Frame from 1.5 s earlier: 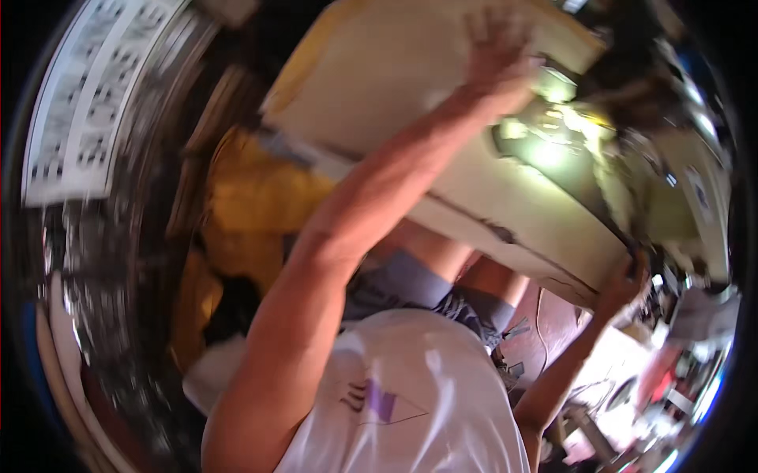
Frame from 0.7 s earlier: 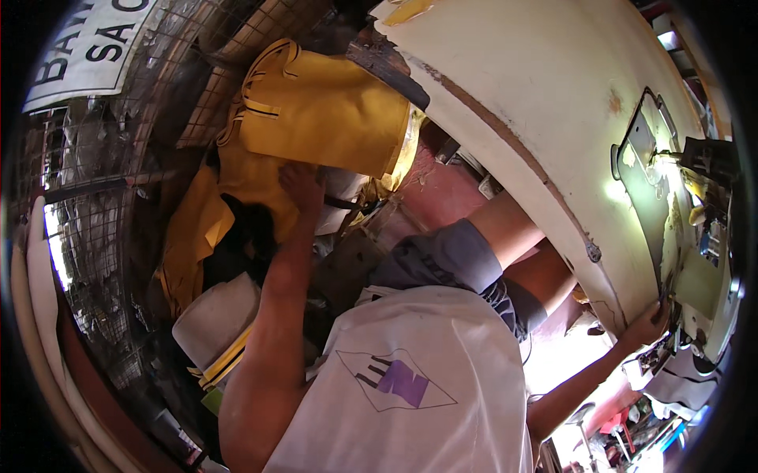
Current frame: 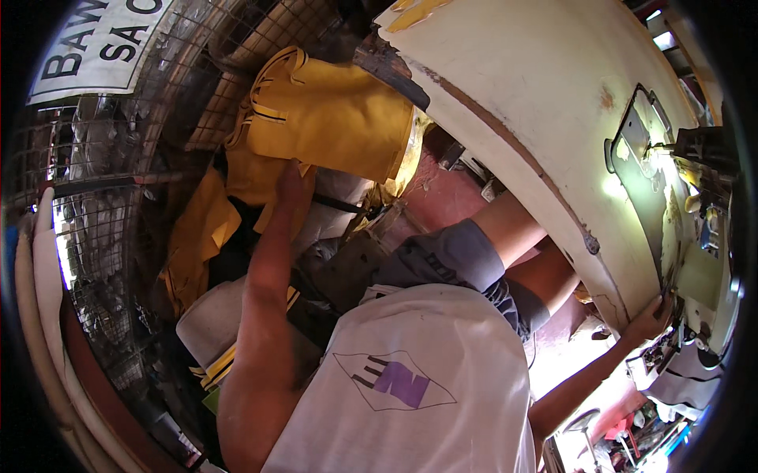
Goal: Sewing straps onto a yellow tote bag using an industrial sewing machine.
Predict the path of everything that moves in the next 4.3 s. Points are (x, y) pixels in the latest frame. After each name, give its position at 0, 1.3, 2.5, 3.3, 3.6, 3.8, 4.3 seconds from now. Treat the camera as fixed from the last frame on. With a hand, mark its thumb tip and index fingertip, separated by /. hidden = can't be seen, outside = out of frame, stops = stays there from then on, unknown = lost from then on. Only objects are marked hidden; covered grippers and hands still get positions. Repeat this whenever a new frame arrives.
yellow bag panel with pocket and striped handle: (199, 236) (198, 226) (196, 243) (197, 231) (196, 228) (178, 212) (577, 116)
left hand: (306, 166)/(301, 159) (161, 213)/(156, 214) (269, 191)/(264, 183) (222, 240)/(219, 227) (200, 236)/(196, 231) (153, 204)/(153, 201) (444, 212)/(463, 197)
right hand: (662, 297)/(668, 293) (664, 291)/(669, 289) (665, 291)/(670, 288) (665, 293)/(671, 290) (663, 286)/(669, 283) (664, 278)/(671, 276) (641, 252)/(621, 212)

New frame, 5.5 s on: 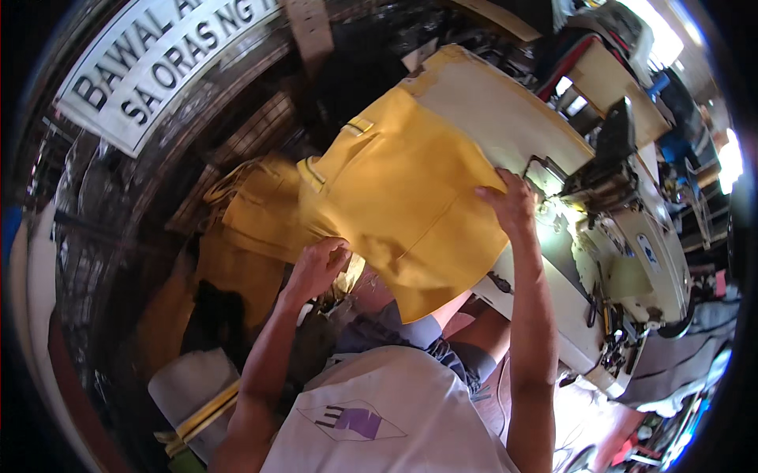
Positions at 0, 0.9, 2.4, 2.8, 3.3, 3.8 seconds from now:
yellow bag panel with pocket and striped handle: (405, 207) (415, 205) (417, 205) (401, 212) (392, 212) (207, 275)
left hand: (348, 255)/(344, 245) (397, 291)/(395, 285) (381, 276)/(382, 268) (329, 231)/(336, 220) (313, 206)/(318, 194) (147, 298)/(146, 294)
right hand: (479, 191)/(495, 173) (504, 180)/(510, 176) (501, 181)/(510, 177) (499, 186)/(507, 181) (500, 181)/(505, 173) (528, 170)/(529, 161)

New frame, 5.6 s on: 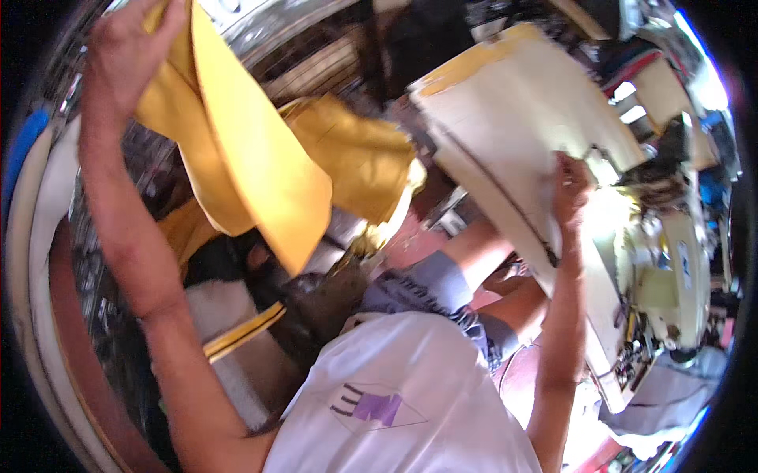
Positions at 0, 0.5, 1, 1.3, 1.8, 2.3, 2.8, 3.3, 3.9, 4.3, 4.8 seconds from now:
plain yellow bag panel: (231, 136) (428, 71) (499, 223) (520, 239) (528, 145) (496, 213) (505, 199) (509, 187) (511, 185) stops
left hand: (162, 19)/(164, 5) (179, 22)/(189, 8) (467, 79)/(481, 78) (518, 177)/(520, 157) (528, 51)/(538, 30) (509, 165)/(520, 136) (499, 149)/(508, 113) (491, 98)/(498, 73) (492, 95)/(499, 71) (494, 97)/(498, 73) (489, 93)/(495, 69)
right hand: (557, 162)/(556, 155) (555, 141)/(502, 104) (526, 306)/(519, 293) (546, 303)/(546, 290) (553, 262)/(589, 249) (565, 303)/(603, 303) (569, 275)/(589, 259) (584, 244)/(597, 233) (586, 242)/(598, 229) (587, 241)/(598, 234) (602, 239)/(614, 231)

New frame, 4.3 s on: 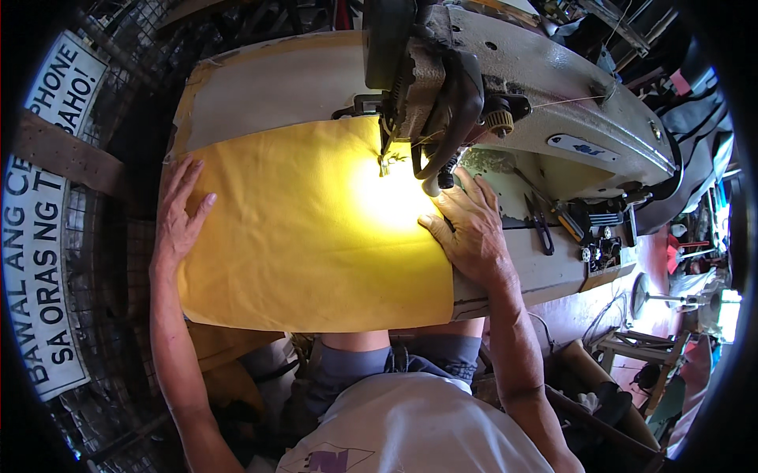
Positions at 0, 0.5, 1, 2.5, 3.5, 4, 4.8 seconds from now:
yellow strap with black stripe: outside outside outside (269, 448) (268, 461) (343, 381) (343, 391)
left hand: (214, 195)/(200, 162) (210, 192)/(197, 160) (186, 332)/(183, 323) (288, 451)/(272, 447) (342, 403)/(341, 395) (428, 393)/(426, 385) (436, 401)/(427, 397)
right hand: (426, 219)/(435, 192) (441, 202)/(452, 170) (487, 172)/(482, 154) (482, 167)/(475, 150) (364, 399)/(353, 383) (444, 390)/(451, 373) (455, 399)/(457, 385)

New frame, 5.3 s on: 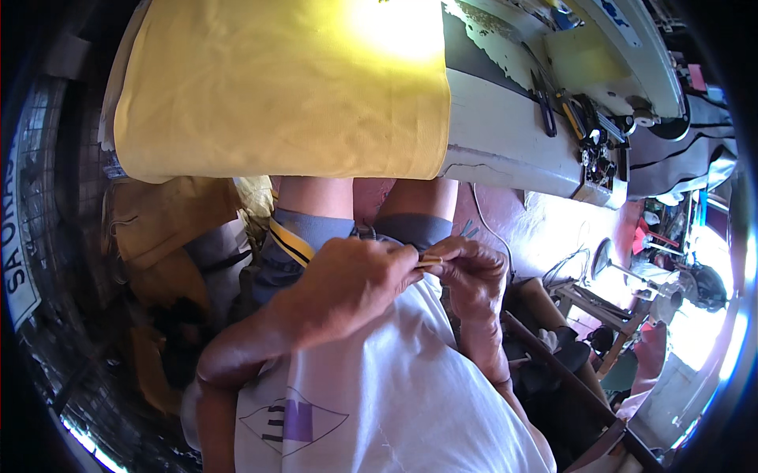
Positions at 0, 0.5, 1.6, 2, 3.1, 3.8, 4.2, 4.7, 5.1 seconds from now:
plain yellow bag panel: (290, 83) (290, 83) (290, 83) (290, 83) (274, 75) stops
yellow strap with black stripe: (294, 245) (392, 251) (391, 229) (381, 210) (374, 155) (393, 115) (391, 106) (391, 100) (391, 97)
left hand: (410, 277)/(395, 267) (403, 243)/(394, 245) (397, 209)/(401, 202) (390, 176)/(390, 171) (341, 32)/(347, 18) (334, 40)/(344, 19) (335, 46)/(345, 25) (346, 44)/(358, 26) (348, 44)/(352, 31)
right hand: (435, 265)/(439, 256) (424, 238)/(415, 235) (409, 220)/(429, 176) (403, 189)/(394, 183) (399, 30)/(399, 30) (377, 22)/(388, 27) stops

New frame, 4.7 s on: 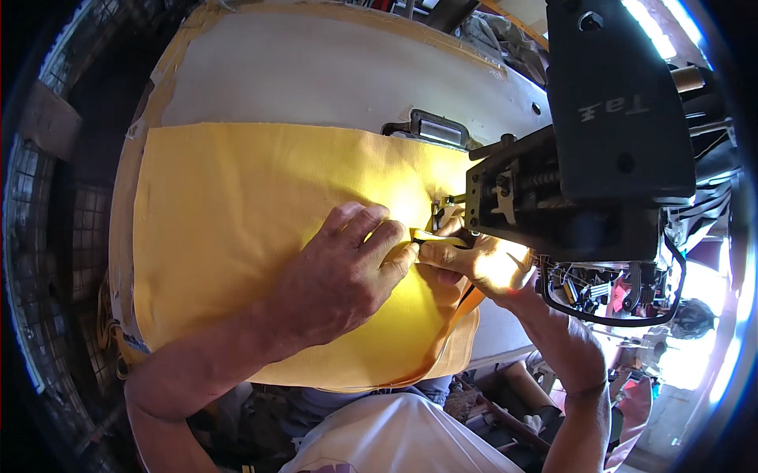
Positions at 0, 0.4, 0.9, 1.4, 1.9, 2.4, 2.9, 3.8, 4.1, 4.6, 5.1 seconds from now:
plain yellow bag panel: (296, 246) (301, 246) (335, 245) (333, 258) (334, 258) (339, 250) (336, 254) (342, 258) (340, 258) (339, 258) (348, 261)
left hand: (395, 278)/(404, 248) (395, 276)/(398, 253) (399, 283)/(412, 256) (390, 281)/(405, 255) (394, 294)/(406, 255) (398, 285)/(411, 237) (398, 282)/(406, 241) (399, 272)/(413, 230) (397, 275)/(407, 234) stops
right hand: (421, 251)/(433, 247) (420, 251)/(434, 247) (435, 247)/(436, 240) (458, 271)/(448, 254) (459, 264)/(453, 253) (459, 258)/(458, 250) (446, 257)/(448, 254) (570, 299)/(588, 286) (569, 299)/(583, 285) (570, 298)/(594, 286) (449, 291)/(454, 257)

